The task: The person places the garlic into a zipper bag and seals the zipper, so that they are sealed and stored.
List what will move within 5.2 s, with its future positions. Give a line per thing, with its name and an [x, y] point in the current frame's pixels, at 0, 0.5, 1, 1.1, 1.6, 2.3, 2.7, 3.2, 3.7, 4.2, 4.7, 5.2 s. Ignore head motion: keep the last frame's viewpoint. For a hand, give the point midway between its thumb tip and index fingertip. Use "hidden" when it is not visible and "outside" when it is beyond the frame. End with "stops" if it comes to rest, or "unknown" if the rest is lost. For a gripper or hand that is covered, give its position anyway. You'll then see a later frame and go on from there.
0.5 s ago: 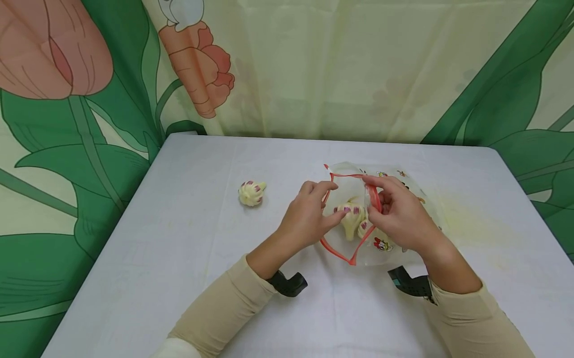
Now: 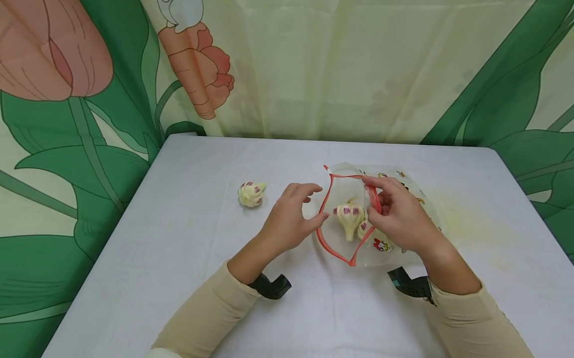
cream garlic bulb with purple spots: [251, 194] [251, 194] [254, 193] [255, 194] [258, 202] [261, 205] [283, 208] [319, 225] [332, 223] [339, 226] [342, 225] [344, 228]
left hand: [326, 204] [279, 194] [259, 190] [259, 191] [258, 195] [265, 204] [287, 208] [324, 227] [335, 224] [344, 227] [345, 226] [338, 229]

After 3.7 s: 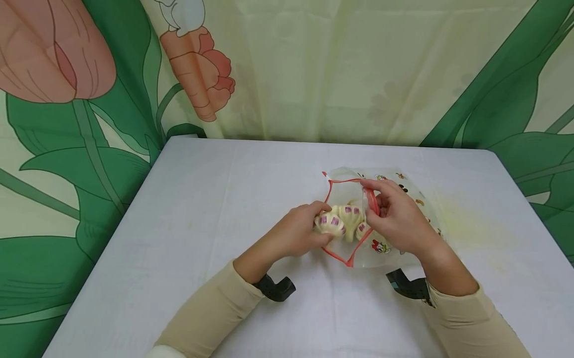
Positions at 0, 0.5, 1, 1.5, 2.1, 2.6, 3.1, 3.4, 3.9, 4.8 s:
cream garlic bulb with purple spots: [331, 224] [338, 227] [341, 226] [343, 229] [343, 230] [350, 228] [356, 226] [355, 225] [354, 225] [356, 233]
left hand: [335, 225] [343, 228] [344, 227] [338, 231] [340, 236] [348, 236] [355, 236] [354, 235] [342, 218] [318, 195]
right hand: [366, 196] [365, 196] [365, 195] [366, 196] [364, 196] [363, 197] [363, 196] [364, 196] [362, 197] [360, 211]

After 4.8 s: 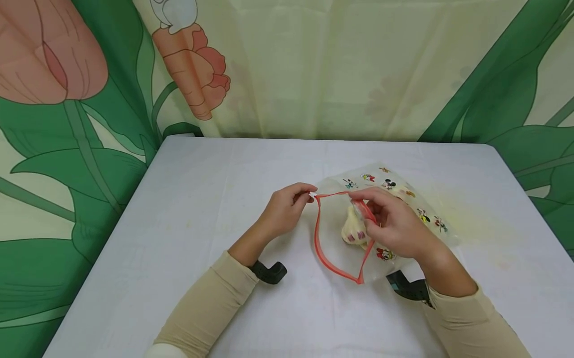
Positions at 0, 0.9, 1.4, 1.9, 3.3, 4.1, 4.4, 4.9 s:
clear cartoon-print bag with red zipper: [379, 219] [367, 219] [376, 222] [377, 223] [372, 216] stops
cream garlic bulb with purple spots: [354, 231] [355, 235] [361, 249] [360, 251] hidden hidden hidden hidden
left hand: [316, 193] [319, 203] [326, 208] [326, 207] [307, 195] [308, 201] [323, 210] [327, 216]
right hand: [358, 209] [365, 202] [332, 210] [332, 209] [352, 224] stops

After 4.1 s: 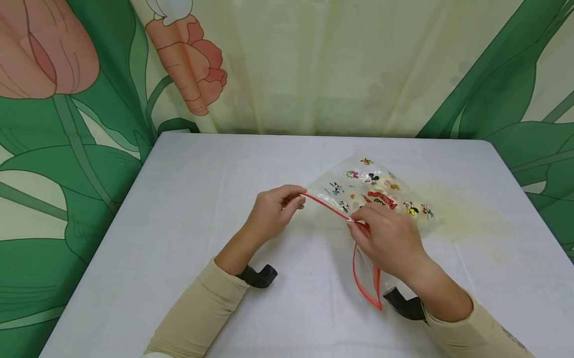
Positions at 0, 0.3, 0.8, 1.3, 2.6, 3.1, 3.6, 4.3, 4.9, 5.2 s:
left hand: [309, 198] [323, 207] [328, 213] [331, 216] [325, 211] [323, 210] [325, 211] [326, 214] [334, 223] [335, 225]
right hand: [353, 223] [353, 223] [351, 224] [347, 221] [353, 227] [357, 233] stops

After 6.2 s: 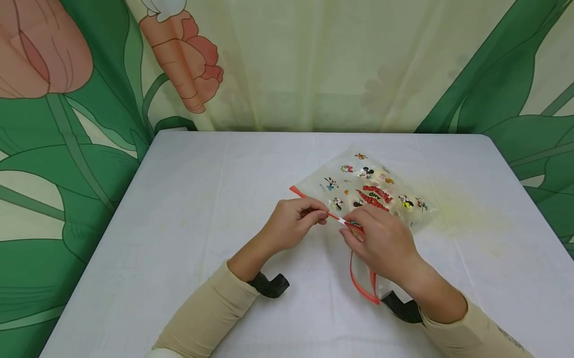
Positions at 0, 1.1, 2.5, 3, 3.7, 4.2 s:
left hand: [331, 217] [326, 210] [322, 206] stops
right hand: [347, 227] [348, 225] [360, 230] [364, 227] [348, 220] [361, 228]

